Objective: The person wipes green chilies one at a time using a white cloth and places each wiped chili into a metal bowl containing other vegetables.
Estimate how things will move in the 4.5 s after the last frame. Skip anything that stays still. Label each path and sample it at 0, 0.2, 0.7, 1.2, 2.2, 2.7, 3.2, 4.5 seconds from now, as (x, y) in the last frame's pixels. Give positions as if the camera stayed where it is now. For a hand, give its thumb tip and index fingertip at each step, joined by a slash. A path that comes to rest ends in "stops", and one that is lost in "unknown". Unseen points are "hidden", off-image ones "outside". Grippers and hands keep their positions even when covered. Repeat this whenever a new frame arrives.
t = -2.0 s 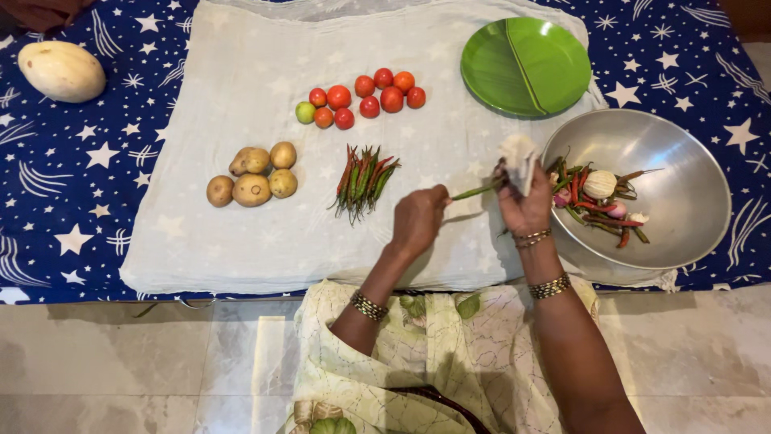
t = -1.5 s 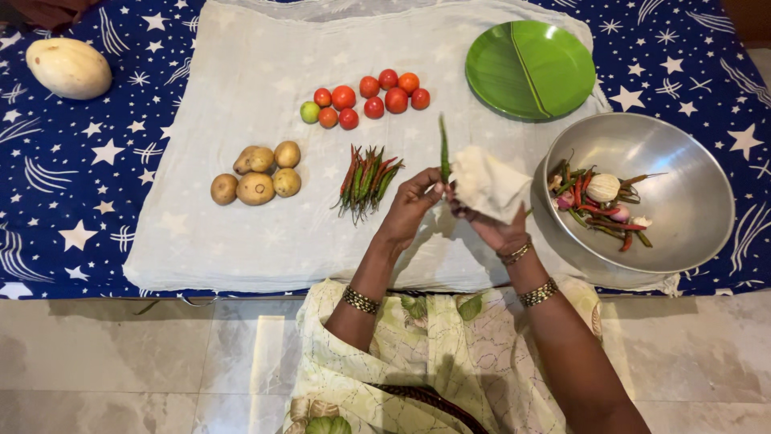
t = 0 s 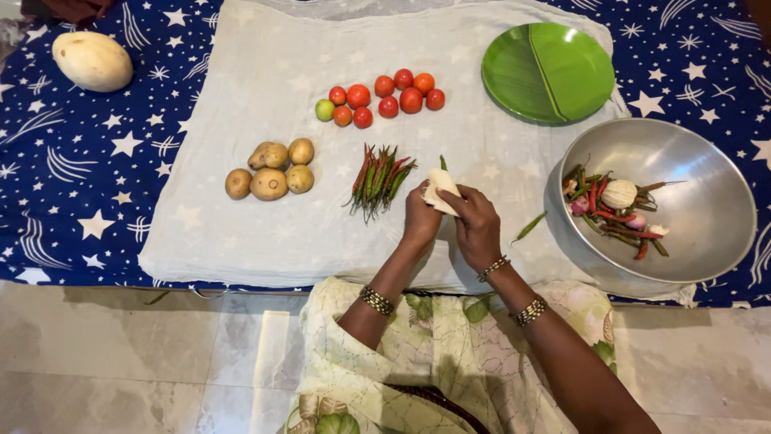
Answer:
small white wiping cloth: (441, 192) (453, 177) (448, 188) (444, 196) (454, 192) (486, 177) (488, 173) (451, 201)
green chili: (443, 172) hidden hidden hidden hidden (399, 168) (453, 194) hidden
left hand: (445, 193)/(449, 187) (455, 198)/(458, 204) (450, 207)/(455, 205) (441, 196)/(449, 198) (434, 178)/(437, 187) (372, 155)/(376, 160) (430, 177)/(434, 182) (441, 188)/(443, 192)
right hand: (458, 213)/(442, 191) (476, 197)/(458, 173) (463, 202)/(445, 186) (462, 211)/(440, 183) (461, 204)/(448, 177) (493, 187)/(485, 162) (489, 182)/(488, 164) (450, 201)/(450, 190)

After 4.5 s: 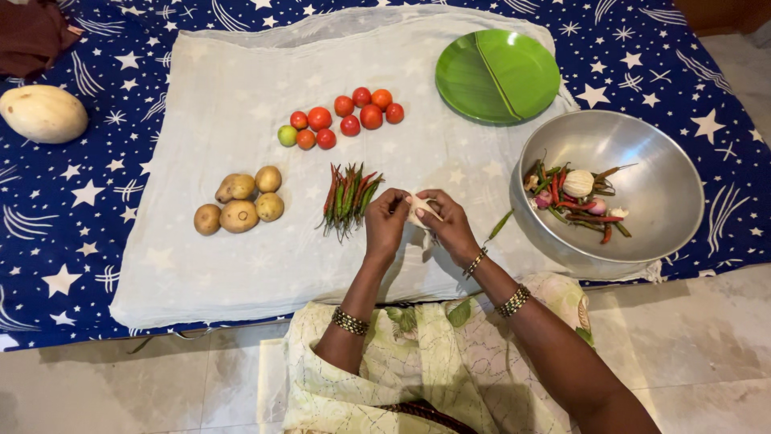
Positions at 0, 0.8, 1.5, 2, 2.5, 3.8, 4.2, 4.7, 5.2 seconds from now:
small white wiping cloth: (420, 211) (412, 218) (429, 204) (437, 198) (477, 197) (442, 201) (427, 197) (438, 194) (456, 185)
green chili: hidden (395, 198) (414, 202) (419, 196) (403, 170) (449, 185) (432, 180) (443, 178) (452, 212)
left hand: (409, 199)/(412, 203) (377, 185)/(380, 186) (402, 203)/(395, 203) (408, 200)/(402, 198) (385, 186)/(390, 192) (444, 224)/(439, 221) (426, 211)/(422, 212) (438, 216)/(432, 219) (446, 224)/(445, 225)
right hand: (419, 211)/(418, 200) (415, 214)/(406, 214) (431, 203)/(430, 198) (439, 198)/(437, 195) (490, 172)/(472, 174) (447, 195)/(436, 202) (429, 204)/(419, 201) (436, 202)/(430, 206) (455, 185)/(451, 195)

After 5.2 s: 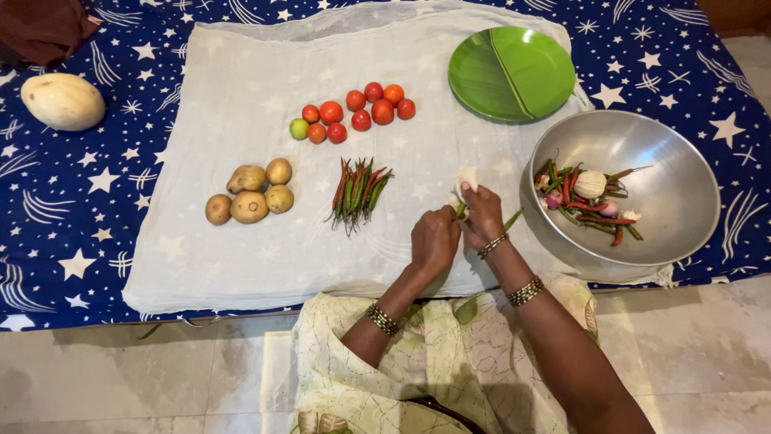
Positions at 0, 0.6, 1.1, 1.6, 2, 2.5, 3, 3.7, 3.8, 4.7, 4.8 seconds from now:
small white wiping cloth: (466, 182) (446, 189) (455, 183) (471, 179) (445, 189) (472, 179) (465, 176) (465, 175) (469, 173) (474, 175) (486, 172)
green chili: (461, 209) (453, 172) (457, 188) (462, 204) (454, 172) (460, 199) (455, 199) (457, 198) (460, 198) (457, 197) (443, 185)
left hand: (455, 220)/(453, 221) (439, 208)/(437, 213) (443, 206)/(443, 207) (454, 216)/(455, 214) (437, 208)/(436, 207) (448, 210)/(447, 208) (445, 212)/(446, 210) (452, 212)/(456, 213) (452, 215)/(458, 216) (452, 208)/(456, 216) (435, 205)/(439, 211)
right hand: (465, 182)/(461, 192) (444, 195)/(439, 204) (451, 189)/(450, 201) (469, 177)/(466, 187) (442, 196)/(440, 206) (469, 179)/(470, 192) (462, 177)/(460, 188) (460, 177)/(458, 186) (464, 177)/(461, 184) (465, 181)/(466, 184) (476, 176)/(478, 179)

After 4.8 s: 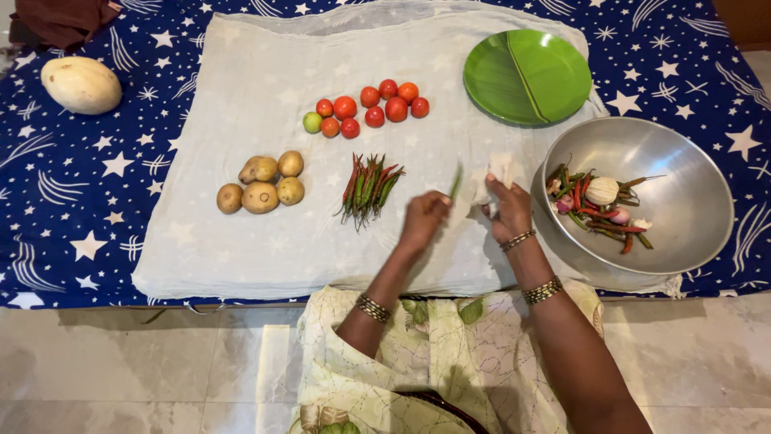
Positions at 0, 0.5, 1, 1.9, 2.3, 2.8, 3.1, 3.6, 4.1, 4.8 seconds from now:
small white wiping cloth: (499, 174) (493, 173) (496, 173) (478, 185) (522, 161) (498, 167) (486, 171) (446, 185) (447, 181) (460, 186)
green chili: hidden hidden hidden hidden (511, 228) (481, 207) (453, 170) (435, 162) hidden hidden
left hand: (447, 205)/(450, 210) (360, 184)/(359, 190) (347, 181)/(345, 193) (382, 188)/(383, 197) (500, 240)/(500, 233) (472, 213)/(471, 219) (441, 189)/(442, 193) (446, 199)/(443, 194) (448, 202)/(446, 206) (456, 208)/(455, 213)
right hand: (488, 177)/(490, 180) (486, 176)/(490, 179) (490, 175)/(492, 179) (482, 200)/(488, 192) (513, 169)/(515, 168) (499, 171)/(497, 165) (489, 181)/(481, 173) (452, 202)/(448, 179) (453, 193)/(441, 183) (461, 195)/(459, 208)

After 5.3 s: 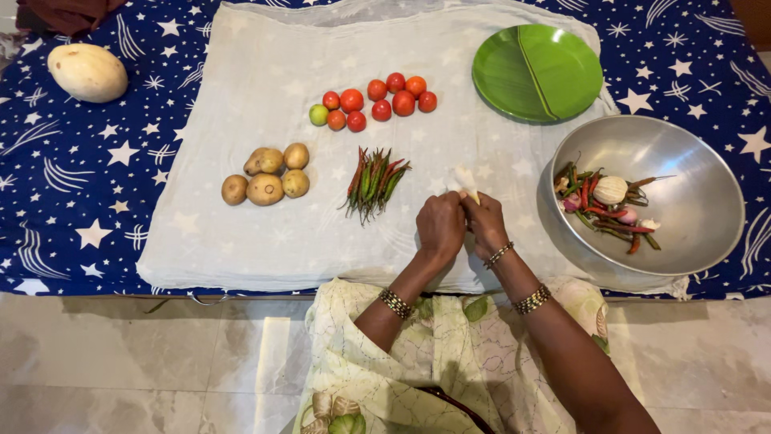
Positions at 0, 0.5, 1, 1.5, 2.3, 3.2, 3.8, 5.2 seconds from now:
small white wiping cloth: (465, 182) (471, 182) (471, 182) (468, 181) (465, 219) (475, 229) (503, 226) (455, 230)
green chili: hidden hidden hidden hidden hidden (459, 243) (454, 225) hidden
left hand: (459, 203)/(459, 206) (465, 204)/(461, 208) (467, 206)/(463, 210) (457, 205)/(454, 211) (460, 260)/(454, 262) (453, 255)/(454, 259) (448, 240)/(444, 243) (445, 241)/(438, 246)
right hand: (464, 193)/(460, 202) (470, 191)/(466, 201) (470, 193)/(470, 204) (461, 193)/(461, 197) (455, 237)/(454, 232) (463, 245)/(464, 238) (515, 221)/(507, 215) (464, 246)/(454, 227)

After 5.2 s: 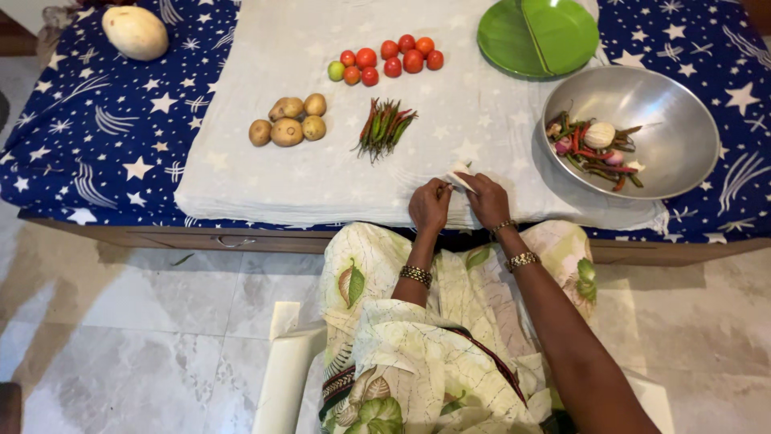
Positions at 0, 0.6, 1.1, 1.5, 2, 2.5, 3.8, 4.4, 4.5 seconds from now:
small white wiping cloth: (460, 176) (459, 175) (481, 165) (494, 161) (498, 155) (487, 159) (467, 154) (469, 160) (446, 172)
green chili: hidden (467, 165) (461, 176) (465, 174) (465, 172) (464, 172) (449, 172) (450, 171) (453, 164)
left hand: (451, 185)/(445, 190) (444, 183)/(444, 185) (451, 185)/(449, 188) (453, 187)/(451, 187) (455, 185)/(451, 189) (450, 180)/(448, 185) (437, 175)/(439, 184) stops
right hand: (468, 192)/(459, 173) (465, 194)/(454, 178) (484, 180)/(479, 163) (492, 176)/(488, 160) (496, 172)/(496, 150) (486, 175)/(486, 155) (473, 175)/(465, 154) (477, 178)/(469, 159) (455, 187)/(447, 171)

